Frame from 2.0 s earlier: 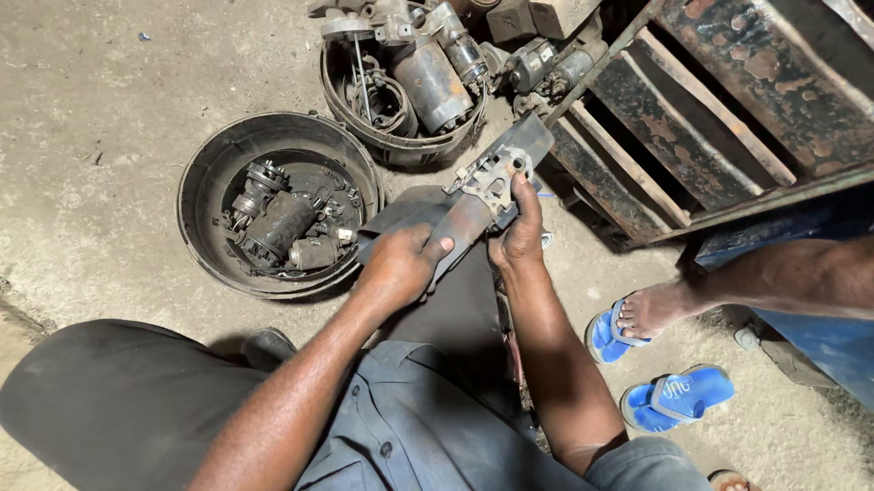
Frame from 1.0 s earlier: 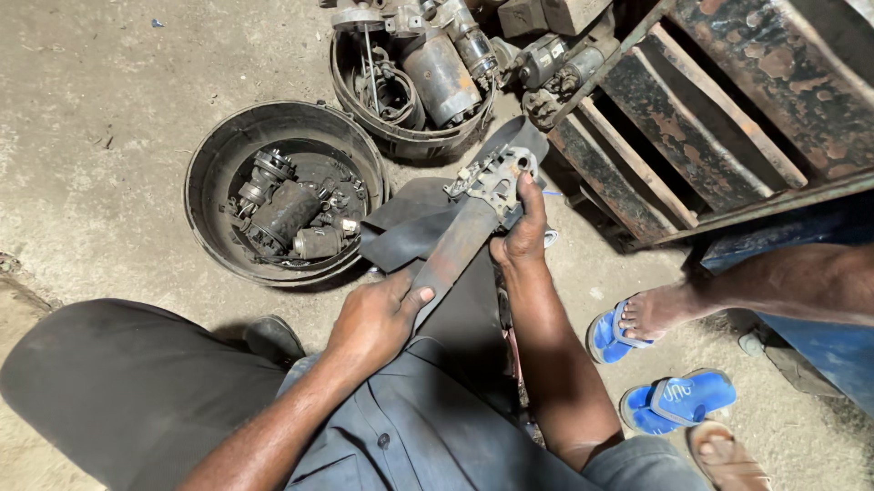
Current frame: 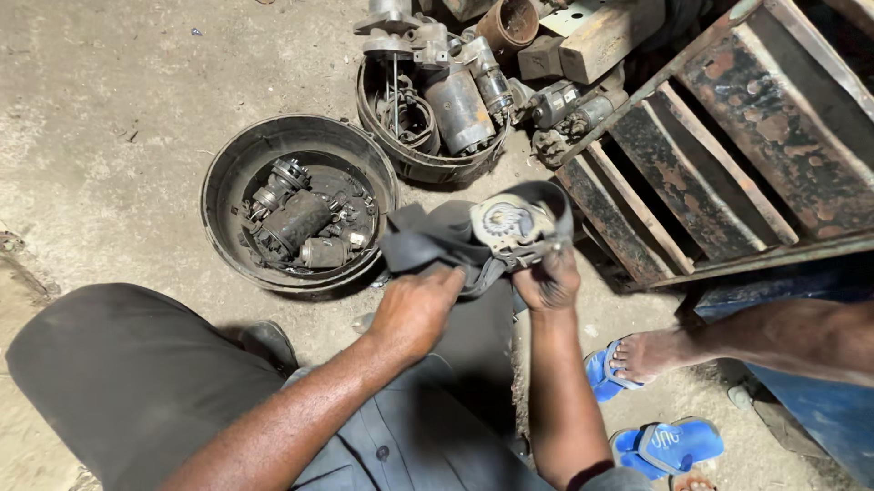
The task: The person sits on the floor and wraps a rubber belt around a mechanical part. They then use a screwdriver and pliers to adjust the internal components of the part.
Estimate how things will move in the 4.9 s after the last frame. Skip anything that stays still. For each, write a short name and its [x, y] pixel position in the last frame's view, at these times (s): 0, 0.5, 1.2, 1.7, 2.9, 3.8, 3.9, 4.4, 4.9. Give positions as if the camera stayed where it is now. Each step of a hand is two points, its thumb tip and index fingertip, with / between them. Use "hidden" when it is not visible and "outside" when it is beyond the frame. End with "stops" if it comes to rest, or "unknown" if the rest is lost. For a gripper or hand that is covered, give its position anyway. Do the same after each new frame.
wide dark gray rubber belt: [448, 251] [467, 250] [469, 240] [453, 234] [399, 258] [412, 278] [430, 276] [482, 233] [483, 241]
small motor with round silver end plate: [513, 229] [527, 270] [523, 284] [513, 296] [508, 282] [502, 276] [496, 273] [477, 274] [451, 273]
left hand: [437, 300]/[454, 277] [425, 291]/[435, 258] [474, 243]/[457, 217] [416, 243]/[435, 213] [258, 233]/[269, 196] [321, 251]/[324, 204] [407, 284]/[406, 227] [471, 322]/[452, 236] [438, 318]/[441, 215]
right hand: [552, 258]/[550, 195] [566, 283]/[545, 265] [551, 286]/[560, 240] [544, 249]/[543, 232] [533, 231]/[530, 214] [522, 227]/[520, 212] [517, 222]/[514, 207] [502, 241]/[514, 197] [508, 260]/[510, 204]

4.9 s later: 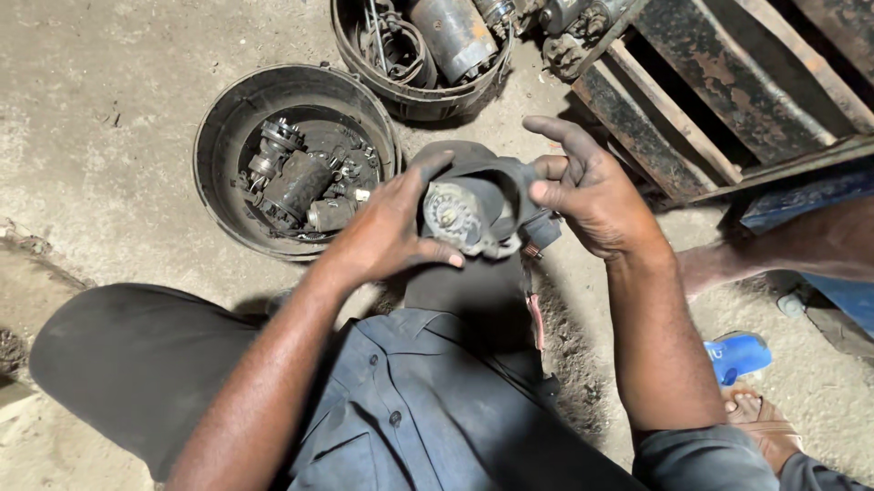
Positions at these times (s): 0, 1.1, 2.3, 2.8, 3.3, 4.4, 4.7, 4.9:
wide dark gray rubber belt: [498, 173] [448, 207] [416, 225] [416, 248] [416, 244] [385, 241] [441, 243] [437, 220]
small motor with round silver end plate: [467, 215] [533, 175] [539, 194] [527, 200] [526, 202] [527, 196] [530, 197] [521, 205]
left hand: [458, 266]/[447, 149] [398, 281]/[399, 222] [355, 224]/[359, 232] [372, 265]/[388, 234] [407, 293]/[420, 258] [297, 336]/[254, 211] [332, 324]/[339, 265] [439, 241]/[411, 157]
right hand: [530, 191]/[526, 123] [510, 188]/[530, 134] [529, 215]/[586, 135] [521, 226]/[579, 136] [558, 195]/[579, 129] [546, 170]/[561, 124] [549, 177]/[564, 127] [537, 189]/[562, 130]

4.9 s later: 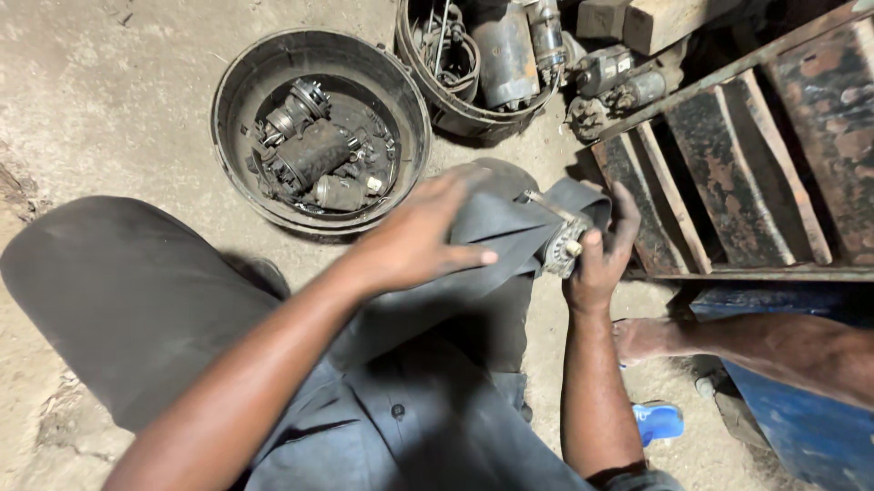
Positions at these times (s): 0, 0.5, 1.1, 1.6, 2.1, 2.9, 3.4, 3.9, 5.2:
wide dark gray rubber belt: [485, 235] [522, 260] [491, 248] [487, 239] [496, 231] [426, 199] [425, 173] [413, 184] [451, 185]
small motor with round silver end plate: [563, 243] [562, 267] [556, 270] [557, 254] [556, 253] [562, 247] [556, 248] [555, 246] [567, 265]
left hand: [493, 256]/[487, 167] [515, 240]/[533, 217] [492, 216]/[515, 196] [492, 206]/[466, 166] [478, 240]/[485, 216] [314, 140]/[322, 133] [271, 69]/[299, 144] [311, 104]/[313, 135] [391, 84]/[399, 66]
right hand: [592, 233]/[618, 186] [607, 229]/[611, 205] [601, 248]/[587, 223] [585, 208]/[590, 204] [590, 213]/[587, 204] [608, 231]/[595, 215] [606, 235]/[587, 219] [606, 231]/[589, 219] [565, 282]/[579, 203]

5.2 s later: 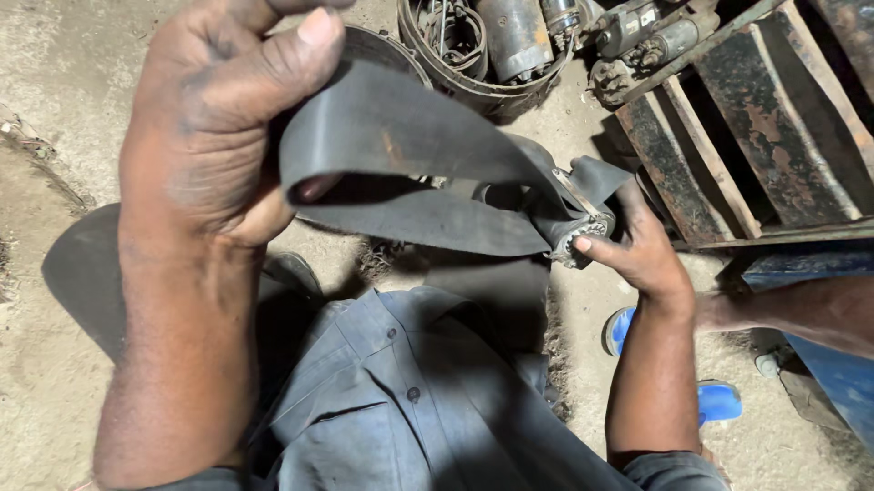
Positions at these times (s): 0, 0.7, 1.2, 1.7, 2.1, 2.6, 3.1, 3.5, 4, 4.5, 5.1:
wide dark gray rubber belt: [437, 150] [573, 162] [549, 158] [454, 196] [525, 214] [553, 219] [552, 228] [555, 241] [551, 245] [548, 245] [536, 263]
small motor with round silver end plate: [579, 229] [587, 234] [593, 236] [559, 239] [559, 239] [571, 248] [569, 250] [569, 249] [566, 249] [566, 250] [559, 254]
left hand: [322, 35]/[336, 19] [566, 6]/outside outside [346, 115]/[329, 78] [519, 246]/[521, 207] [544, 237]/[552, 206] [565, 258]/[556, 205] [562, 267]/[554, 218] [554, 264]/[551, 234] [548, 264]/[527, 221] [556, 233]/[528, 216]
right hand: [576, 246]/[589, 164] [583, 258]/[578, 174] [599, 253]/[590, 178] [594, 241]/[586, 195] [589, 205]/[593, 177] [605, 224]/[611, 209] [602, 238]/[630, 170] [591, 283]/[588, 213] [572, 287]/[591, 234] [575, 274]/[586, 238] [577, 301]/[571, 235]

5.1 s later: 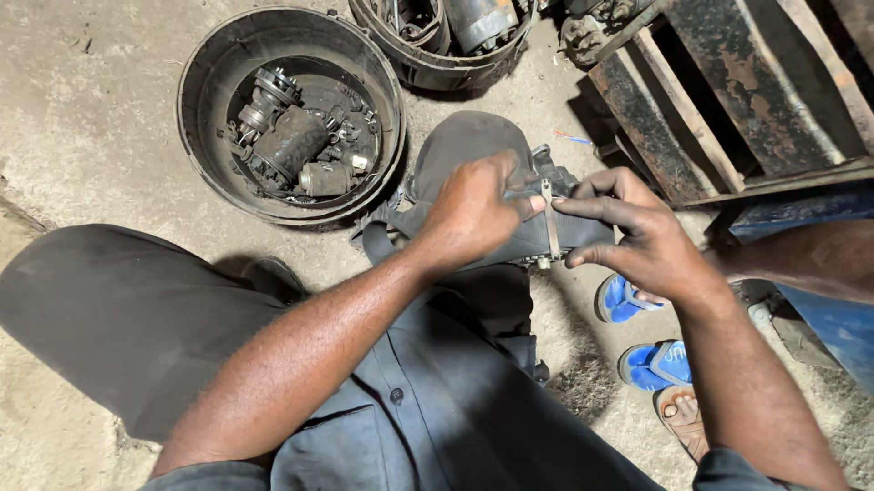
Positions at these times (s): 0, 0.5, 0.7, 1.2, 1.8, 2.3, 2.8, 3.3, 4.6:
wide dark gray rubber belt: [526, 237] [535, 223] [533, 216] [533, 209] [515, 218] [489, 203] [478, 201] [479, 197] [461, 155]
small motor with round silver end plate: [548, 226] [555, 222] [556, 220] [556, 218] [554, 218] [538, 211] [530, 204] [533, 205] [538, 141]
left hand: [542, 207]/[514, 192] [528, 256]/[547, 186] [535, 241]/[543, 202] [549, 222]/[547, 184] [536, 208]/[534, 182] [510, 184]/[507, 172] [501, 173]/[493, 164] [507, 173]/[502, 159] [505, 88]/[488, 59]
right hand: [569, 271]/[558, 207] [571, 243]/[571, 198] [569, 233]/[572, 197] [574, 215]/[582, 205] [577, 215]/[572, 174] [592, 205]/[575, 183] [579, 190]/[542, 168] [561, 185]/[557, 161] [559, 93]/[534, 96]

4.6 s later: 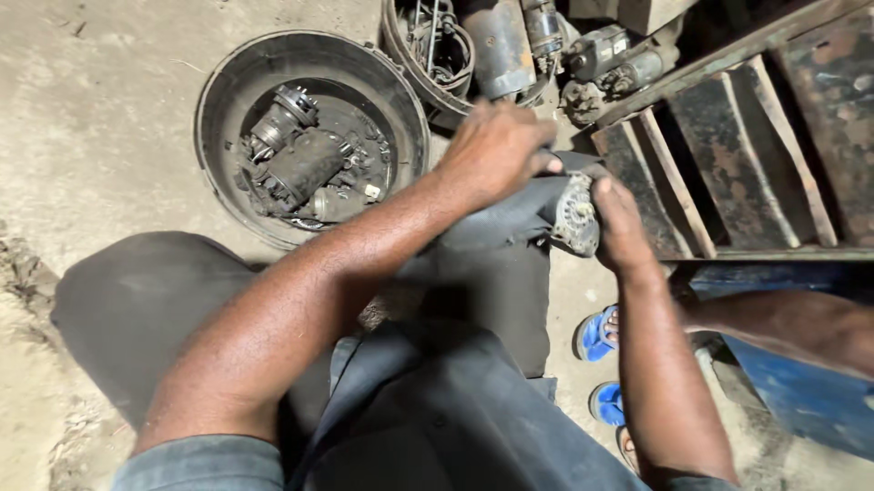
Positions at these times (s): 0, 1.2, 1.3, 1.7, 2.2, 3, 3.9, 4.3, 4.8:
wide dark gray rubber belt: [498, 218] [523, 234] [507, 232] [479, 229] [477, 235] [472, 219] [510, 254] [508, 248] [517, 253]
small motor with round silver end plate: [574, 214] [585, 253] [583, 252] [581, 257] [583, 254] [587, 247] [566, 252] [564, 250] [568, 243]
left hand: [560, 166]/[543, 135] [492, 238]/[521, 221] [481, 247]/[523, 218] [443, 184]/[483, 150] [448, 131]/[479, 122] [332, 94]/[363, 22] [521, 227]/[519, 204] [498, 213]/[502, 206] [512, 220]/[517, 203]
right hand: [606, 177]/[570, 169] [620, 239]/[603, 208] [617, 238]/[604, 210] [619, 247]/[601, 227] [621, 240]/[592, 224] [629, 233]/[597, 214] [603, 230]/[592, 210] [574, 266]/[599, 208] [622, 226]/[623, 195]

